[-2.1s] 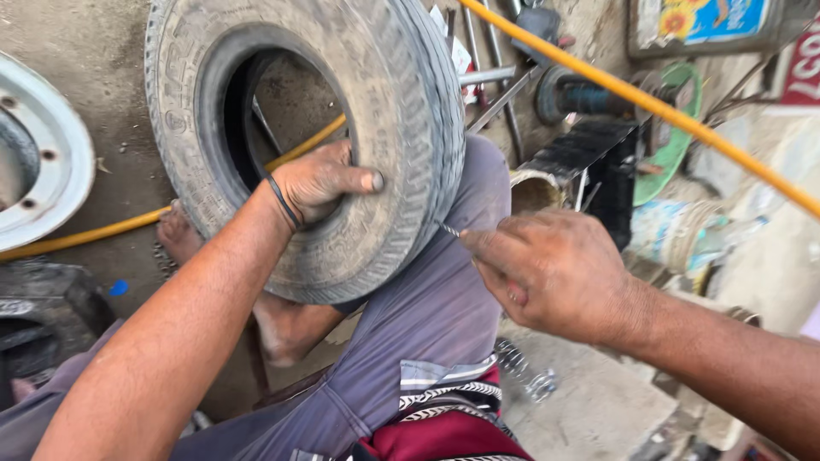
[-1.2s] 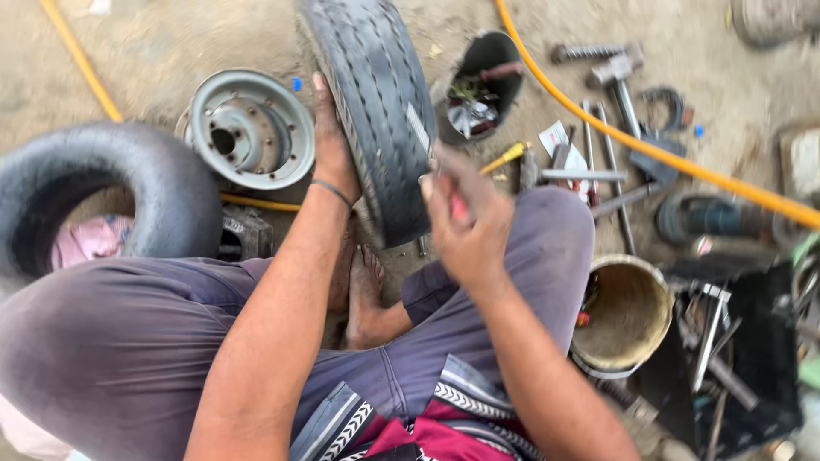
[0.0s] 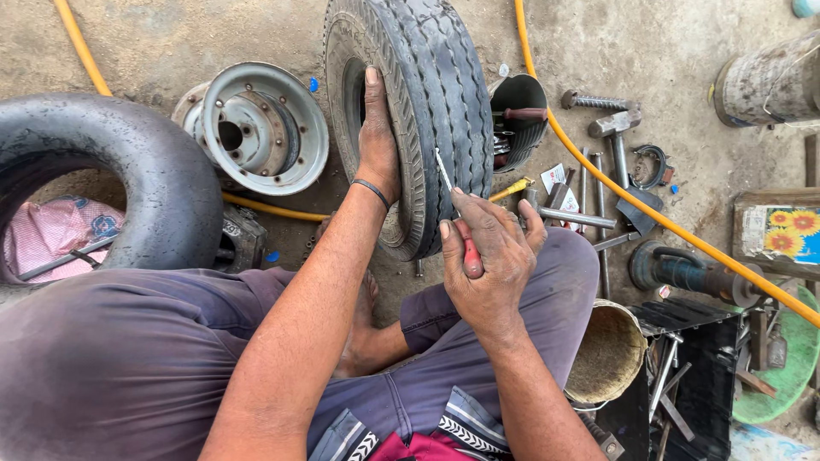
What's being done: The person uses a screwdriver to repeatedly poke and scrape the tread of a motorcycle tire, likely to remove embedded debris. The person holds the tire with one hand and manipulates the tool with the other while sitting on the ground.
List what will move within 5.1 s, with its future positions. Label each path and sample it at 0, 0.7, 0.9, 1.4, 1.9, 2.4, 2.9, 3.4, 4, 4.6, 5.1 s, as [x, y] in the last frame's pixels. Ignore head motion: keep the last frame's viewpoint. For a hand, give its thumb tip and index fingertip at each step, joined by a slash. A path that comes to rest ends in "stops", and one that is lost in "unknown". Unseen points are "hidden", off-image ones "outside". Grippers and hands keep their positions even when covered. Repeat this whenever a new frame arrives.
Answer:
worn black tire: [409, 120] [409, 89] [409, 91] [412, 108] [421, 111] [398, 94] [399, 94] [406, 96] [417, 87] [435, 117] [450, 103]
red-handled screwdriver: [460, 215] [444, 167] [441, 168] [455, 205] [490, 184] [440, 168] [429, 177] [444, 187] [491, 152] [522, 167] [531, 135]
left hand: [368, 74]/[418, 79] [366, 42]/[418, 54] [358, 38]/[413, 42] [377, 52]/[429, 69] [405, 63]/[430, 80] [340, 35]/[401, 39] [347, 37]/[400, 44] [358, 39]/[419, 40] [363, 6]/[421, 19] [373, 66]/[440, 73] [399, 40]/[448, 53]
right hand: [444, 224]/[456, 196] [418, 181]/[442, 144] [415, 188]/[442, 144] [443, 217]/[459, 187] [488, 196]/[488, 176] [437, 179]/[444, 152] [419, 204]/[434, 165] [426, 207]/[452, 166] [478, 157]/[481, 145] [502, 171]/[505, 160] [508, 142]/[517, 132]

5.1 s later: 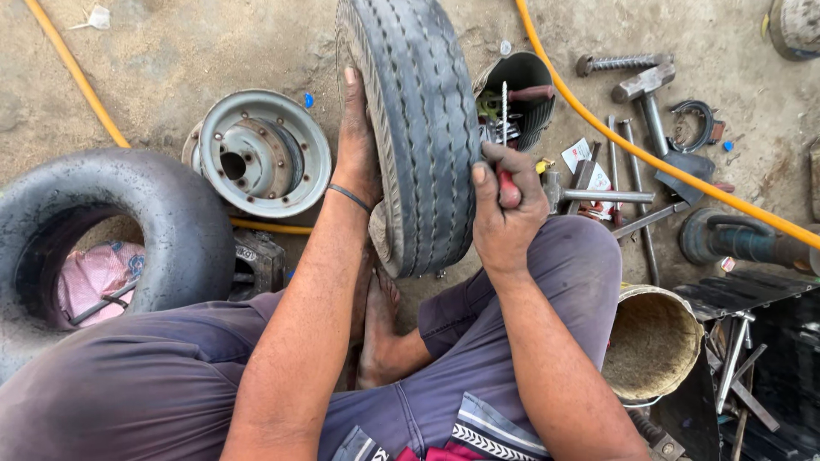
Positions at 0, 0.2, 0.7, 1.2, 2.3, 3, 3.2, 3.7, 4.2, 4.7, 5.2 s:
worn black tire: [413, 131] [418, 140] [427, 163] [431, 153] [372, 141] [382, 146] [383, 148] [384, 146] [380, 144] [372, 152] [383, 142]
red-handled screwdriver: [505, 154] [516, 160] [522, 167] [529, 154] [427, 256] [410, 257] [436, 242] [425, 272] [410, 268] [464, 199] [481, 143]
left hand: [345, 74]/[410, 72] [358, 105]/[418, 97] [363, 100]/[428, 92] [382, 103]/[439, 97] [277, 95]/[341, 62] [300, 99]/[356, 74] [305, 101]/[376, 74] [288, 107]/[350, 70] [292, 102]/[367, 74] [290, 90]/[354, 77] [308, 104]/[380, 87]
right hand: [480, 166]/[490, 153] [495, 163]/[499, 152] [497, 179]/[510, 161] [517, 152]/[517, 143] [420, 269]/[420, 242] [405, 276]/[412, 251] [421, 250]/[439, 234] [420, 285]/[428, 255] [400, 283]/[413, 257] [444, 206]/[459, 178] [465, 160]/[471, 133]

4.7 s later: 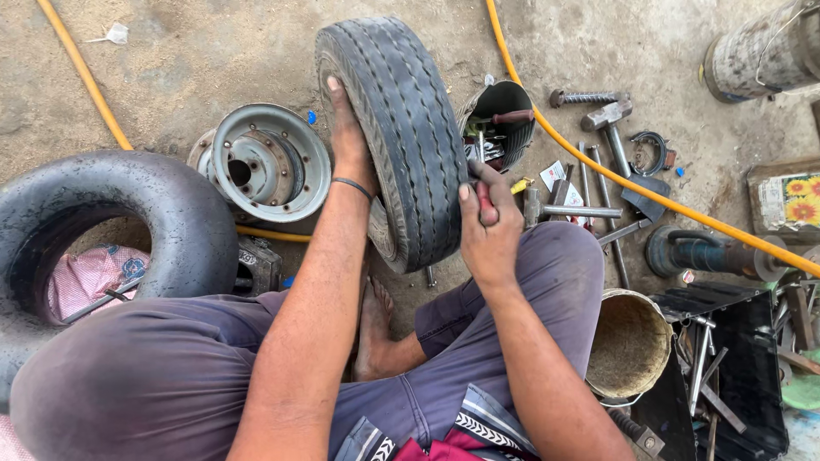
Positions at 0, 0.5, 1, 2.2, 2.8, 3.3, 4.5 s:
worn black tire: [396, 141] [407, 132] [415, 129] [409, 136] [405, 143] [421, 140] [416, 135]
red-handled screwdriver: [482, 179] [496, 133] [492, 133] [481, 132] hidden hidden hidden
left hand: [324, 83]/[375, 81] [343, 95]/[402, 87] [357, 74]/[412, 77] [351, 78]/[405, 75] [343, 75]/[392, 71] [353, 67]/[406, 65] [348, 63]/[398, 62]
right hand: [464, 186]/[477, 161] [482, 146]/[485, 125] [477, 144]/[481, 122] [468, 140]/[470, 120] [474, 143]/[443, 145] [487, 127]/[453, 125] [474, 130]/[441, 136]

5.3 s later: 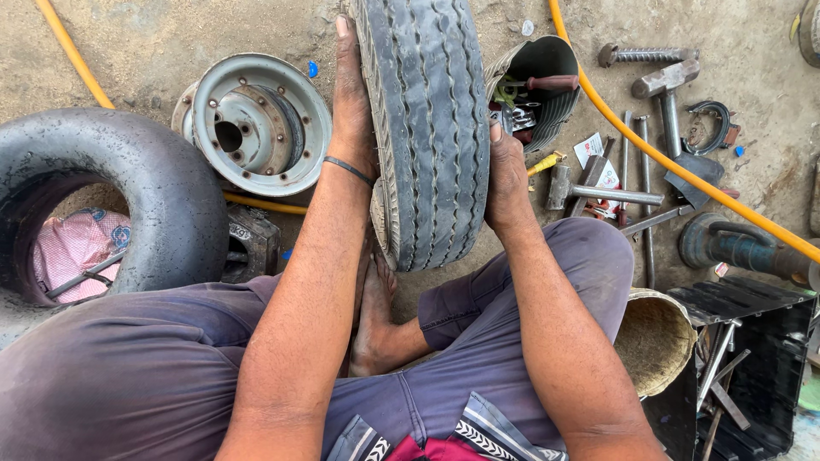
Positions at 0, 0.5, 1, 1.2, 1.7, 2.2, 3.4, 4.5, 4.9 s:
worn black tire: [423, 128] [440, 144] [417, 113] [420, 114] [414, 116] [416, 122] [426, 125] [440, 153] [416, 110]
left hand: [337, 24]/[403, 20] [347, 35]/[415, 27] [334, 42]/[409, 29] [338, 44]/[402, 31] [335, 49]/[393, 40] [332, 61]/[399, 49] [347, 43]/[413, 38] [352, 61]/[419, 60] [340, 47]/[415, 41]
right hand: [497, 123]/[456, 130] [516, 130]/[474, 112] [492, 121]/[458, 124] [498, 125]/[458, 120] [495, 125]/[455, 129] [495, 133]/[456, 128] [501, 121]/[457, 118] [510, 130]/[470, 116] [500, 119]/[461, 121]

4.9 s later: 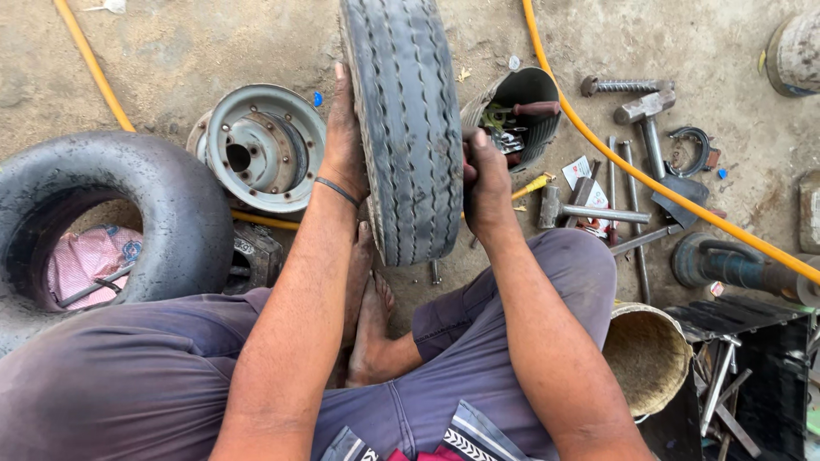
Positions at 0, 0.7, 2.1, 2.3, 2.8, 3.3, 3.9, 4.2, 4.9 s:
worn black tire: [405, 125] [408, 129] [409, 139] [409, 137] [410, 136] [418, 152] [421, 144] [414, 135] [418, 150]
right hand: [481, 132]/[447, 136] [487, 145]/[455, 147] [479, 138]/[450, 137] [477, 139]/[443, 143] [476, 136]/[441, 138] [486, 144]/[448, 137] [491, 141]/[452, 126] [486, 129]/[456, 142] [480, 130]/[463, 147]

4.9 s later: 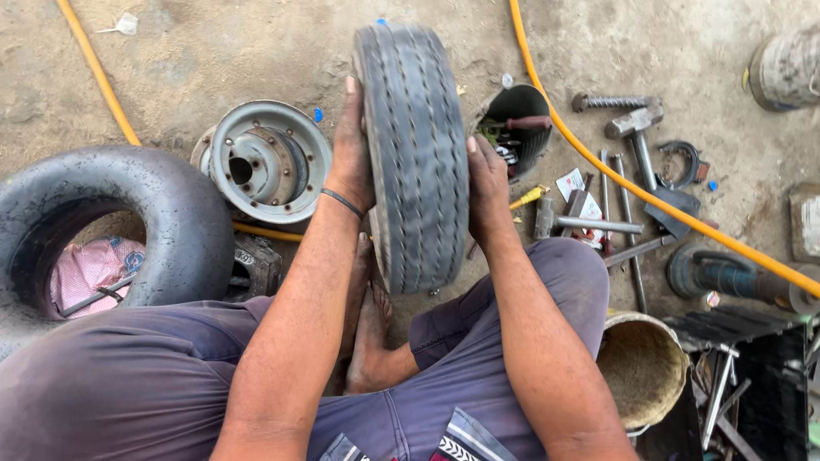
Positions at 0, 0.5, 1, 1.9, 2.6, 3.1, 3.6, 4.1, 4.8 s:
worn black tire: [413, 159] [407, 151] [417, 165] [408, 149] [405, 149] [405, 150] [407, 151] [409, 153] [452, 235]
left hand: [346, 81]/[407, 81] [341, 76]/[406, 75] [344, 75]/[405, 75] [342, 81]/[400, 78] [339, 83]/[397, 80] [340, 84]/[399, 80] [342, 84]/[401, 82] [342, 92]/[402, 88] [431, 178]/[485, 189]
right hand: [472, 139]/[457, 157] [469, 148]/[436, 151] [471, 158]/[442, 149] [469, 149]/[436, 150] [465, 152]/[436, 152] [465, 153]/[437, 154] [468, 152]/[438, 157] [468, 142]/[439, 150] [572, 349]/[584, 300]

